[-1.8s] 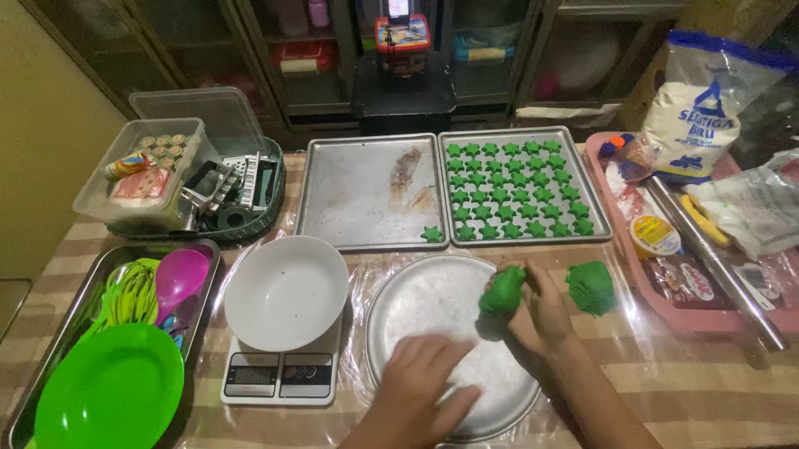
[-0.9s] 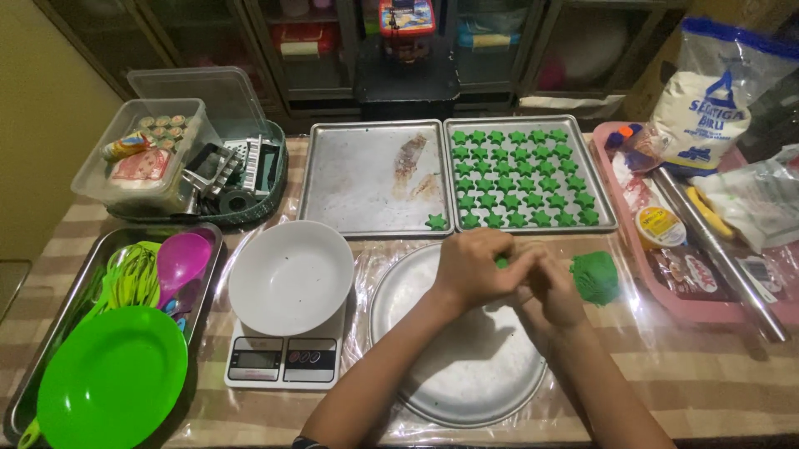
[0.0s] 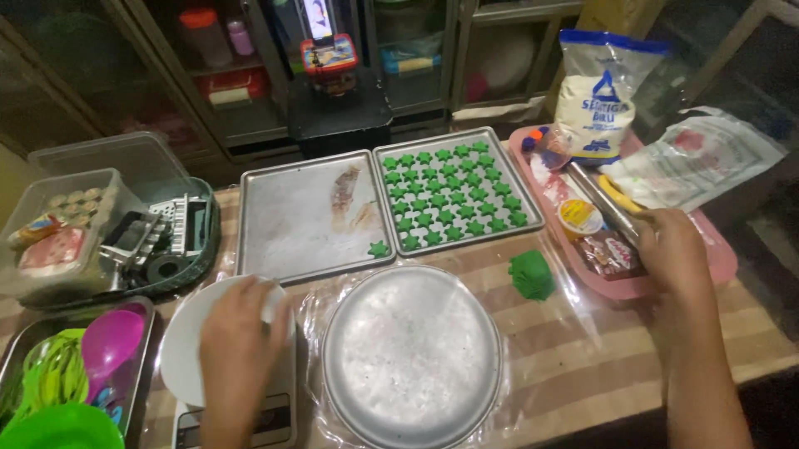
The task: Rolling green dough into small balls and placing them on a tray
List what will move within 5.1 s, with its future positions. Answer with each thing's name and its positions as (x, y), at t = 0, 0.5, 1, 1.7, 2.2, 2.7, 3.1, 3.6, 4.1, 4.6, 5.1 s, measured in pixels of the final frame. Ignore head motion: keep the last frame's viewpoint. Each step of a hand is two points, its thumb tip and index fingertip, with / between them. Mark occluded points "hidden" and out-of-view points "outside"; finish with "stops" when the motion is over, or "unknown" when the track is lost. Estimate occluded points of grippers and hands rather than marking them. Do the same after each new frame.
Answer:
rounded green dough lump: (241, 325) (257, 343) stops
angular green dough chunk: (531, 274) (531, 274) (542, 274) (536, 269) (532, 278) (537, 262) (521, 259) (527, 271) stops
small green dough piece: hidden hidden hidden hidden hidden hidden hidden (272, 282) (220, 324) stops
white plastic spatula: hidden hidden hidden (647, 232) (561, 280) (553, 294) (568, 294) (571, 296) (581, 292) (583, 280) (578, 277)
left hand: (286, 303)/(272, 284) (511, 295)/(511, 264) (546, 301)/(547, 246) (530, 300)/(531, 241) (525, 299)/(509, 276) (528, 305)/(523, 277) (518, 297)/(528, 289) (274, 294)/(278, 285) (410, 310)/(435, 299) (438, 314)/(456, 302) (442, 311)/(456, 299)
right hand: (643, 225)/(635, 215) (639, 215)/(635, 232) (626, 219)/(618, 210) (659, 248)/(655, 248) (568, 295)/(578, 308) (562, 310)/(564, 310) (571, 301)/(555, 293) (575, 301)/(558, 294) (577, 316)/(579, 321) (579, 278)/(592, 287) (563, 281)/(586, 284)

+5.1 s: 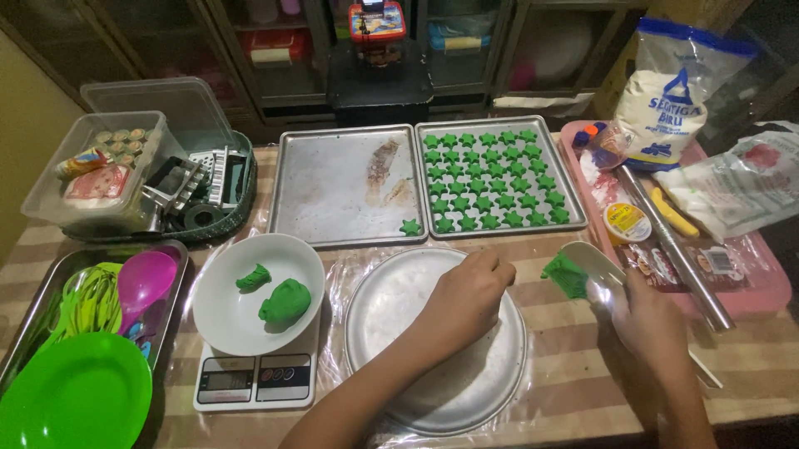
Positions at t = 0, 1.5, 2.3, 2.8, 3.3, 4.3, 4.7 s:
angular green dough chunk: (566, 274) (566, 274) (579, 262) (573, 274) stops
white plastic spatula: (619, 287) (579, 284) (594, 301) (667, 279) (694, 232) stops
left hand: (476, 300)/(494, 290) (509, 304)/(511, 297) (554, 285)/(569, 245) (546, 287)/(551, 287) (532, 289)/(537, 291) (441, 308)/(446, 292) (449, 280)/(446, 274)
right hand: (603, 288)/(626, 295) (574, 294)/(589, 292) (594, 309)/(609, 309) (632, 282)/(662, 268) (660, 208)/(669, 192) (620, 232)/(611, 216) (610, 232)/(603, 223)

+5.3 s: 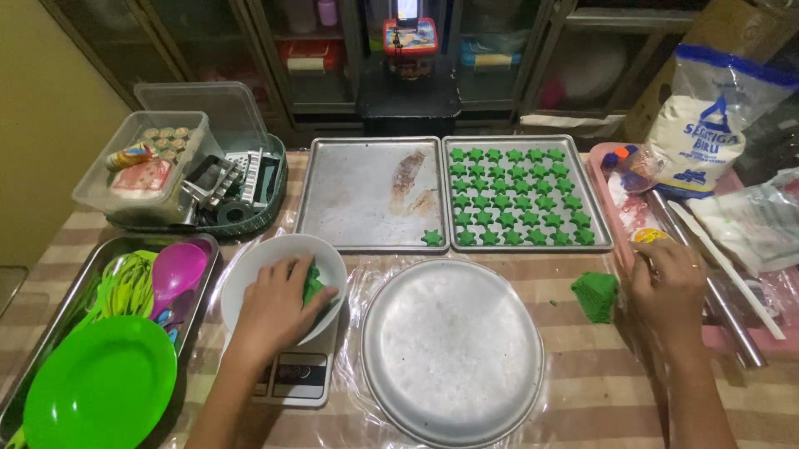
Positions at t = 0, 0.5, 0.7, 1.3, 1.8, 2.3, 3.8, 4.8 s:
rounded green dough lump: (312, 291) (322, 286) (316, 277) (508, 271) (517, 278) (461, 278) (523, 289) (510, 286)
left hand: (333, 285)/(311, 259) (328, 287)/(312, 280) (330, 275)/(317, 275) (499, 234)/(475, 193) (560, 287)/(539, 223) (440, 219)/(454, 246) (572, 293)/(559, 287) (521, 293)/(543, 250)
right hand: (645, 260)/(634, 249) (636, 262)/(625, 251) (635, 256)/(623, 244) (521, 254)/(469, 201) (550, 232)/(506, 174) (452, 306)/(451, 215) (663, 312)/(615, 251) (528, 283)/(502, 235)

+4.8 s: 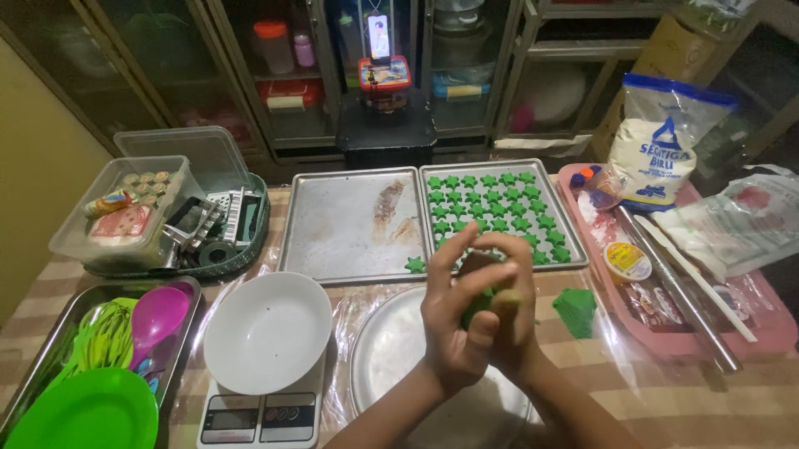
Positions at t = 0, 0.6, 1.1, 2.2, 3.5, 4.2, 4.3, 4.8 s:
rounded green dough lump: (479, 307) (495, 320) (446, 308) (472, 317) (481, 290) (502, 307) (508, 300) (456, 290)
left hand: (486, 313)/(506, 271) (490, 278)/(517, 280) (453, 270)/(455, 298) (434, 261)/(446, 245) (471, 306)/(505, 269) (484, 278)/(511, 276) (525, 313)/(544, 283) (460, 277)/(463, 264)
right hand: (493, 303)/(471, 259) (591, 333)/(545, 263) (521, 309)/(476, 253) (532, 319)/(502, 258) (480, 297)/(462, 291) (527, 345)/(510, 260) (561, 331)/(552, 249) (488, 290)/(464, 244)

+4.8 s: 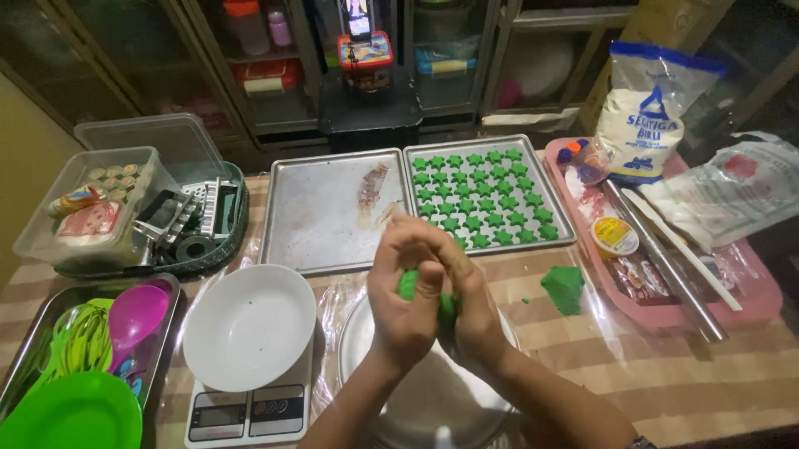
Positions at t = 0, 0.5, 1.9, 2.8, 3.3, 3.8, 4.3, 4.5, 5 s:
rounded green dough lump: (427, 293) (436, 278) (443, 350) stops
angular green dough chunk: (563, 289) (563, 289) (544, 294) (449, 334) (440, 317) (431, 319) (467, 322) (448, 338) (450, 303)
left hand: (440, 269)/(443, 253) (413, 270)/(375, 195) (491, 274)/(489, 252) (433, 276)/(444, 250) (500, 297)/(476, 297) (448, 296)/(430, 231) (448, 291)/(480, 241) (491, 316)/(486, 317) (448, 274)/(459, 226)
right hand: (469, 283)/(444, 233) (425, 255)/(431, 286) (542, 250)/(539, 264) (484, 252)/(436, 221) (535, 333)/(523, 248) (469, 257)/(421, 259) (456, 292)/(471, 260) (497, 352)/(504, 285) (461, 252)/(444, 206)

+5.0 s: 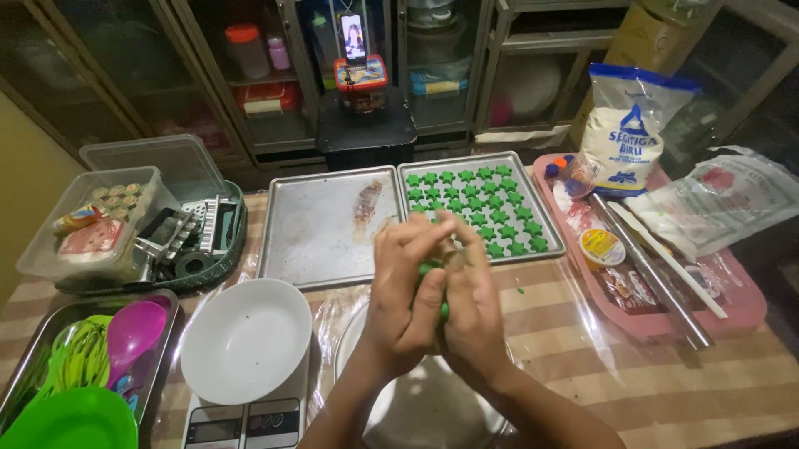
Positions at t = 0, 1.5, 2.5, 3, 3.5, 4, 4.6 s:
angular green dough chunk: (436, 287) (437, 312) (447, 327) (425, 323) (478, 372) (427, 324) (458, 351)
left hand: (440, 276)/(449, 232) (447, 281)/(461, 264) (480, 343)/(457, 265) (400, 270)/(416, 247) (523, 396)/(524, 346) (457, 312)/(445, 268) (450, 373)/(465, 282)
right hand: (451, 256)/(436, 215) (474, 283)/(451, 237) (487, 239)/(457, 242) (464, 354)/(432, 281) (579, 382)/(545, 298) (444, 252)/(386, 248) (480, 303)/(469, 338)

